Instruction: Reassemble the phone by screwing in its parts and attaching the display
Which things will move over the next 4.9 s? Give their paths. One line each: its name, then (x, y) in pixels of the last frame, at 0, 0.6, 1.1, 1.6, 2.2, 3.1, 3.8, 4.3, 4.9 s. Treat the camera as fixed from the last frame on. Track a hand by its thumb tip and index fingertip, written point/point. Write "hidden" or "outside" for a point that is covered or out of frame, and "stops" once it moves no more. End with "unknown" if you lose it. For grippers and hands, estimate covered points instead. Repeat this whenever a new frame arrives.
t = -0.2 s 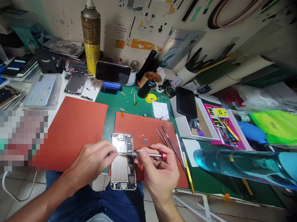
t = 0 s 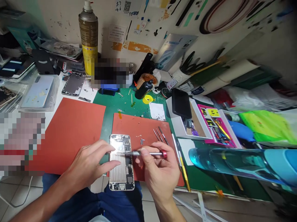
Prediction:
silver precision screwdriver with red cap: (146, 154) (141, 130) (139, 131) (139, 131) (136, 131) (135, 130) (135, 129) (148, 130) (192, 168)
left hand: (118, 160)/(114, 153) (121, 166)/(120, 160) (120, 164)/(120, 160) (120, 164)/(121, 158) (120, 164)/(121, 159) (120, 164)/(121, 159) (119, 163)/(122, 158) (118, 163)/(121, 157) (121, 144)/(127, 135)
right hand: (144, 147)/(154, 146) (132, 131)/(136, 125) (131, 131)/(136, 124) (131, 131)/(134, 126) (129, 130)/(132, 126) (131, 128)/(133, 130) (134, 131)/(131, 128) (146, 133)/(146, 126) (184, 164)/(200, 162)

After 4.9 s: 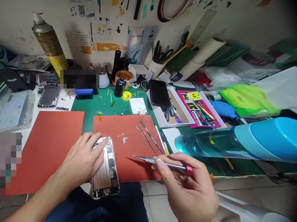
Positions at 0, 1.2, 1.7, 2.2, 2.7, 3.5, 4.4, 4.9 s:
silver precision screwdriver with red cap: (163, 163) (99, 133) (101, 134) (96, 136) (96, 134) (130, 140) (141, 143) (135, 130)
left hand: (102, 149)/(107, 139) (102, 153)/(108, 142) (102, 154)/(108, 143) (103, 154)/(108, 141) (104, 154)/(108, 139) (101, 152)/(106, 142) (96, 121)/(93, 125) (98, 125)/(98, 127)
right hand: (157, 160)/(170, 156) (108, 135)/(104, 132) (108, 134)/(107, 133) (107, 137)/(102, 140) (102, 135)/(104, 139) (132, 139)/(138, 137) (142, 145)/(138, 143) (124, 120)/(120, 122)

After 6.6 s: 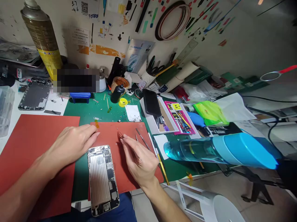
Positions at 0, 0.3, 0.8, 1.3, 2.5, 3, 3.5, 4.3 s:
metal tweezers: (126, 143) (126, 142) (125, 141) (133, 142) (138, 168) (131, 165) (129, 167) (129, 165)
left hand: (96, 133)/(93, 137) (97, 134)/(95, 137) (96, 133)/(95, 138) (96, 134)/(94, 138) (98, 137)/(98, 139) (100, 142)/(102, 144) stops
right hand: (127, 143)/(121, 140) (127, 144)/(119, 139) (127, 143)/(118, 139) (127, 140)/(124, 134) (125, 160)/(127, 158) (121, 159)/(121, 157) stops

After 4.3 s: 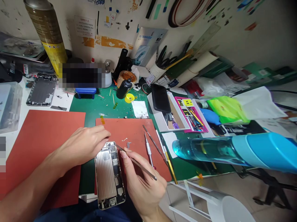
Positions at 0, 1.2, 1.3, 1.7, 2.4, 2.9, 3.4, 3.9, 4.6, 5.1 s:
silver precision screwdriver with red cap: (148, 150) (148, 150) (148, 150) (148, 150) (161, 138) (153, 126) (154, 129) (152, 131) (151, 131) (156, 127)
metal tweezers: (136, 162) (167, 141) (167, 141) (167, 141) (167, 141) hidden hidden hidden hidden hidden
left hand: (105, 138)/(108, 140) (104, 132)/(105, 130) (104, 132)/(104, 130) (104, 131)/(104, 130) (101, 129)/(101, 130) (100, 129)/(101, 130) (98, 127)/(103, 131) (99, 129)/(102, 131) (99, 130)/(100, 133) (102, 129)/(101, 131)
right hand: (127, 156)/(125, 153) (171, 141)/(160, 133) (164, 137)/(153, 130) (156, 147)/(153, 145) (159, 136)/(158, 140) (153, 122)/(165, 115) (150, 126)/(166, 119) (148, 127)/(163, 121) (148, 127)/(163, 121) (152, 123)/(165, 119)

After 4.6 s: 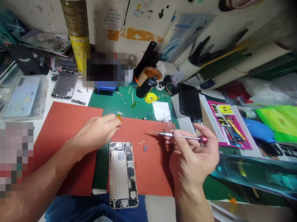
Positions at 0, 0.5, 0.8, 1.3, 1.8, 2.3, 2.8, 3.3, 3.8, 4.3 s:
silver precision screwdriver with red cap: (178, 136) (186, 133) (189, 132) (186, 131) (187, 132) (183, 134) (173, 139) (157, 138) (158, 138) (160, 141)
left hand: (116, 126)/(117, 129) (119, 126)/(117, 128) (120, 127)/(117, 128) (119, 126)/(116, 128) (119, 126)/(117, 128) (120, 127)/(116, 130) (124, 129)/(125, 131) (123, 137)/(126, 139) (128, 138)/(126, 141) (126, 136)/(126, 141)
right hand: (175, 132)/(195, 126) (180, 127)/(198, 124) (185, 128)/(201, 125) (180, 128)/(196, 124) (180, 128)/(195, 126) (178, 129)/(195, 128) (169, 133)/(183, 127) (155, 133)/(168, 129) (155, 132)/(167, 128) (156, 135)/(169, 131)

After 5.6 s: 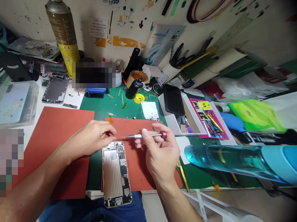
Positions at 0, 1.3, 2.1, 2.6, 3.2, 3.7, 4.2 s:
silver precision screwdriver with red cap: (144, 136) (146, 142) (142, 141) (134, 141) (133, 140) (183, 125) (157, 128)
left hand: (113, 136)/(114, 139) (116, 146)/(117, 151) (117, 145)/(116, 152) (115, 145)/(116, 152) (116, 146)/(116, 152) (117, 143)/(118, 148) (115, 137)/(114, 139)
right hand: (143, 130)/(152, 126) (138, 141)/(148, 131) (136, 141)/(141, 131) (128, 141)/(126, 140) (129, 142)/(125, 138) (173, 124)/(188, 115) (155, 126)/(163, 120)

